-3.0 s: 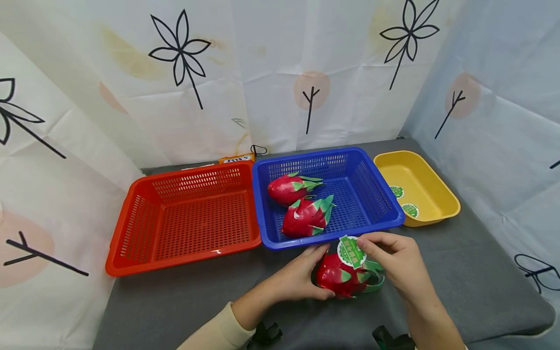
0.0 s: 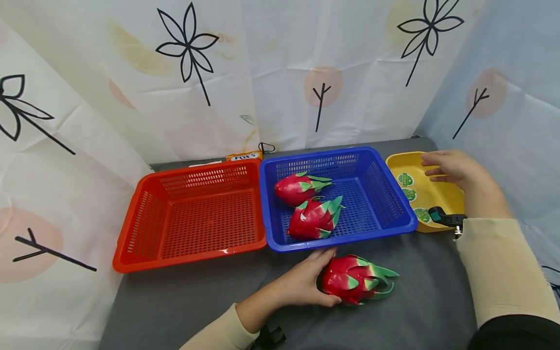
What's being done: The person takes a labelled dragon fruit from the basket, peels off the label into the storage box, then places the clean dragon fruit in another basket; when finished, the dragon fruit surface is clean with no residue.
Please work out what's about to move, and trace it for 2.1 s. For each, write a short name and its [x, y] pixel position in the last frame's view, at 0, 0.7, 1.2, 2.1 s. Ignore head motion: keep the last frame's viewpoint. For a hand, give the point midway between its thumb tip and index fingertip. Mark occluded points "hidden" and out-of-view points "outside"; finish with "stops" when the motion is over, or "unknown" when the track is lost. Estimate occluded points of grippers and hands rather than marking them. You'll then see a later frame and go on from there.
red dragon fruit: [353, 279] [354, 283] [351, 290] [370, 192]
left hand: [340, 273] [340, 274] [340, 287] [357, 196]

